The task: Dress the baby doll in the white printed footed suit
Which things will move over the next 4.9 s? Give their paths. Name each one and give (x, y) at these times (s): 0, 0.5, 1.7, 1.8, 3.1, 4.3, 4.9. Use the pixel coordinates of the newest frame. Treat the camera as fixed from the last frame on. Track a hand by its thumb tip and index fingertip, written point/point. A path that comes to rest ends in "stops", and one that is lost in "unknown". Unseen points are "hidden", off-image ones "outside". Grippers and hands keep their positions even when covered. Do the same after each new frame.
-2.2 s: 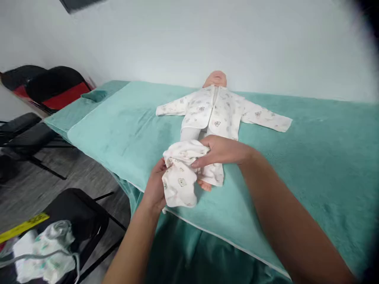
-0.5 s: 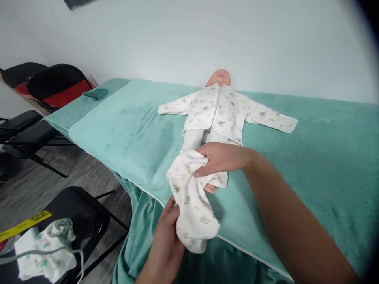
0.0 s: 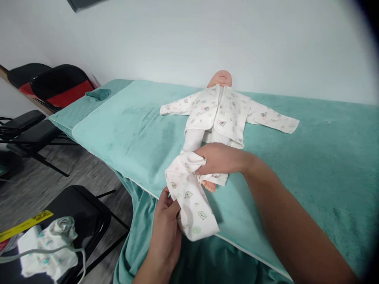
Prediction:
white printed baby pants: (191, 185) (190, 172) (189, 164) (189, 163) (192, 159) hidden (197, 154)
left hand: (188, 195)/(180, 182) (186, 169)/(180, 158) (176, 136)/(181, 132) (181, 140)/(184, 133) (175, 146)/(166, 142) (184, 184)/(177, 168) (182, 166)/(181, 157)
right hand: (200, 172)/(202, 171) (200, 156)/(206, 156) (193, 153)/(194, 146) (195, 150)/(197, 146) (199, 147)/(200, 150) unknown

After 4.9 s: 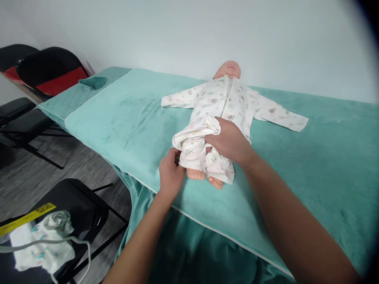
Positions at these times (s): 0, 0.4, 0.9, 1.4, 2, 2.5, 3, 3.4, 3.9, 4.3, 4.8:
white printed baby pants: (200, 150) (201, 152) (206, 152) (206, 152) (200, 152) (201, 155) (203, 156) (205, 156) (206, 155) (210, 144) (213, 140)
white printed baby jacket: (236, 105) (236, 105) (234, 99) (262, 119) (262, 112) stops
left hand: (184, 162)/(183, 152) (168, 153)/(167, 142) (208, 129)/(211, 111) (169, 112)/(168, 114) (184, 132)/(187, 137) (186, 141)/(189, 140) (186, 141)/(188, 142) (184, 141)/(187, 138) (189, 146)/(186, 145) (190, 117)/(184, 119) (197, 110)/(195, 110)
right hand: (210, 138)/(208, 136) (203, 136)/(205, 136) (220, 122)/(226, 123) (290, 128)/(293, 136) (231, 152)/(231, 143) (230, 150)/(234, 149) (230, 153)/(233, 149) (233, 152)/(237, 149) (240, 144)/(239, 138) (241, 130)/(241, 130) (240, 112)/(240, 116)

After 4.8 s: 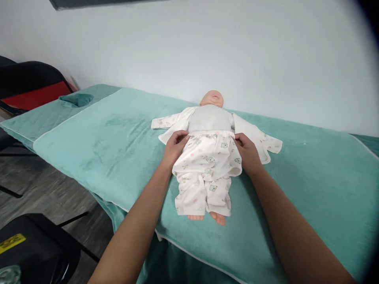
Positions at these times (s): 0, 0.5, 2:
white printed baby pants: (207, 167) (206, 158) (202, 167)
left hand: (190, 136)/(187, 135) (189, 118)/(185, 118) (188, 119)/(186, 129)
right hand: (229, 139)/(229, 142) (233, 121)/(233, 129) (227, 128)/(231, 137)

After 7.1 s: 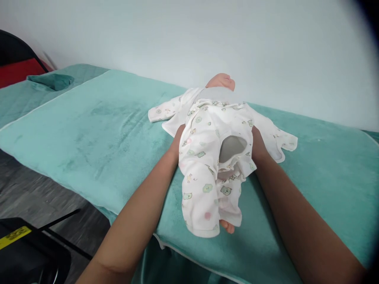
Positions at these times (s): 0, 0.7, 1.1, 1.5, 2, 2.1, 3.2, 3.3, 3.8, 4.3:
white printed baby pants: (212, 162) (209, 164) (210, 164) (208, 167) (209, 168) (208, 168) (206, 154) (207, 152) stops
baby doll: (219, 130) (217, 132) (217, 132) (217, 133) (217, 133) (217, 133) (211, 124) (211, 124) (214, 125) (214, 125)
right hand: (231, 126)/(230, 125) (233, 124)/(236, 125) (239, 122)/(242, 120) (236, 124)/(237, 122) (235, 118)/(239, 120) (236, 114)/(240, 117) (220, 94)/(225, 94) (217, 93)/(222, 93) (233, 106)/(234, 105) (231, 132)/(228, 127)

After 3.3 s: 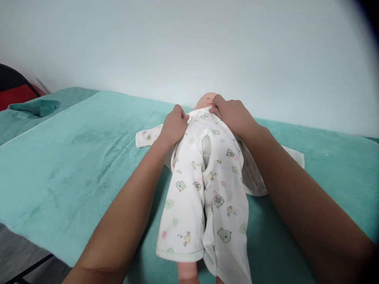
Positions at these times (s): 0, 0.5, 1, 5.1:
left hand: (187, 117)/(184, 118) (187, 120)/(184, 130) (177, 146)/(181, 142) unknown
right hand: (209, 113)/(215, 112) (229, 127)/(230, 125) (229, 156)/(225, 149) unknown

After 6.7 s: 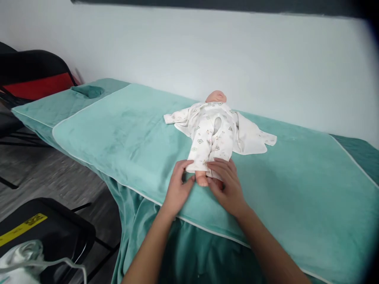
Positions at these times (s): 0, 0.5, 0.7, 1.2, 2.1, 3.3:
white printed baby pants: (213, 142) (211, 144) (214, 145) (216, 150) (220, 150) (209, 155)
left hand: (193, 175)/(193, 161) (186, 182)/(189, 178) (194, 192)/(197, 188) (181, 193)/(185, 188) (212, 194)/(217, 195) (209, 104)/(208, 105)
right hand: (212, 176)/(209, 166) (209, 179)/(208, 183) (208, 184)/(205, 176) (222, 194)/(219, 186) (237, 200)/(238, 206) (221, 107)/(223, 109)

